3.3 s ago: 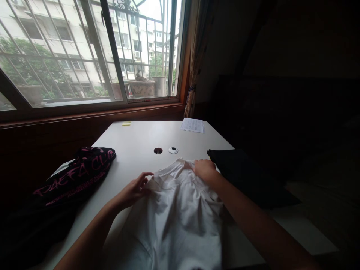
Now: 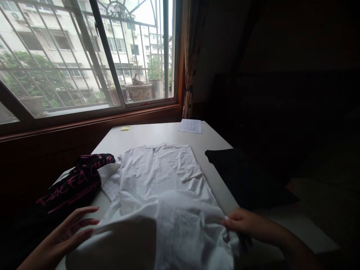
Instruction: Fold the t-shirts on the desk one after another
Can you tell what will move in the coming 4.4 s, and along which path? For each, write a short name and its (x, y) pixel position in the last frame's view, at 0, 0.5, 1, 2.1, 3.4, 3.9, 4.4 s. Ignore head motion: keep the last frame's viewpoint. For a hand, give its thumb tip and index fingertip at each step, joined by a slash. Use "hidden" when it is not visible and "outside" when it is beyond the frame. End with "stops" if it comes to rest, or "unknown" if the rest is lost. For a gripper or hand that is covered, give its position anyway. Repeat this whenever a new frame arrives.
white t-shirt: (160, 204) (159, 210) (159, 207) (172, 206) (173, 207) (171, 205) (166, 204)
right hand: (219, 222)/(234, 235) (221, 221)/(236, 229) (184, 187)/(183, 183) (227, 166)/(229, 163) (232, 150)/(230, 151) (221, 150)/(218, 150) (172, 162)/(172, 154)

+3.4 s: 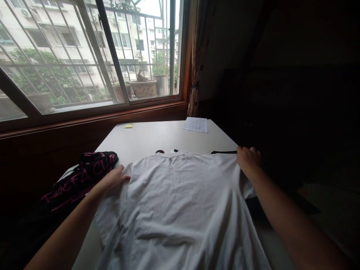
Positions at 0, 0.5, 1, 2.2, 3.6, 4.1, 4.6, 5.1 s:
white t-shirt: (177, 210) (175, 208) (170, 206) (170, 201) (165, 199) (167, 196) stops
left hand: (129, 176)/(125, 170) (116, 160)/(117, 158) (159, 163)/(155, 155) unknown
right hand: (242, 152)/(239, 153) (230, 152)/(227, 151) (176, 162)/(177, 154) (189, 154)/(188, 148) (178, 160)/(178, 151) (178, 155)/(179, 147) (179, 158)/(174, 151) (177, 157)/(176, 149)

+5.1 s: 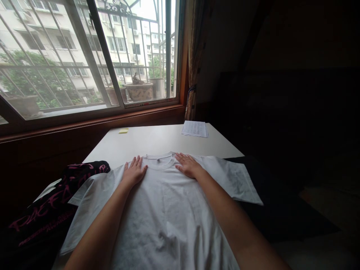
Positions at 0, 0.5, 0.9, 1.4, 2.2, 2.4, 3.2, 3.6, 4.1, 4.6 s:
right hand: (176, 166)/(175, 156) (180, 163)/(181, 154) (181, 164)/(180, 156) (182, 167)/(179, 159) (185, 163)/(182, 159) (183, 165)/(180, 159) (187, 161)/(183, 158) (185, 164)/(183, 157) (191, 166)/(193, 157) (194, 165)/(197, 157)

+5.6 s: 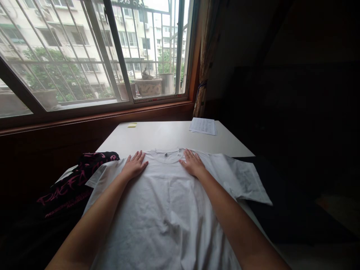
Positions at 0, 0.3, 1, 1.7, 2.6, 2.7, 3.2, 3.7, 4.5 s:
right hand: (180, 160)/(185, 151) (180, 158)/(184, 150) (181, 159)/(184, 150) (171, 168)/(176, 157) unknown

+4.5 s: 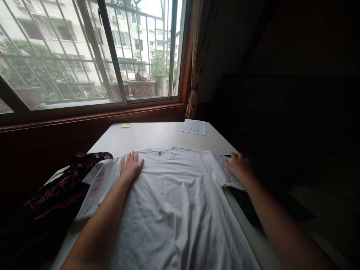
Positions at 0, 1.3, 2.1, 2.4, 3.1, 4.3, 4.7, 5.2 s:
right hand: (224, 159)/(229, 154) (204, 165)/(199, 159) (218, 185)/(217, 187) (219, 186)/(217, 187) (218, 187)/(215, 188) (193, 160)/(195, 154) (193, 160)/(196, 153) (190, 170)/(190, 161)

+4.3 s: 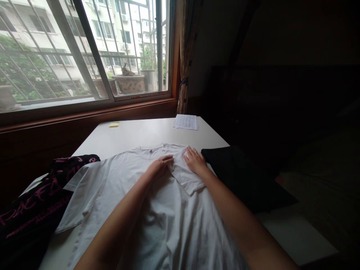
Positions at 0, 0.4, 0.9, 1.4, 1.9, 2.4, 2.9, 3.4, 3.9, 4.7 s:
right hand: (184, 156)/(187, 149) (185, 155)/(187, 148) (181, 166)/(181, 157) (183, 190)/(181, 173) (182, 169)/(183, 161) (179, 154)/(184, 147) (189, 152)/(188, 149) (189, 151)/(188, 146) (188, 147)/(187, 147) (192, 143)/(190, 143)

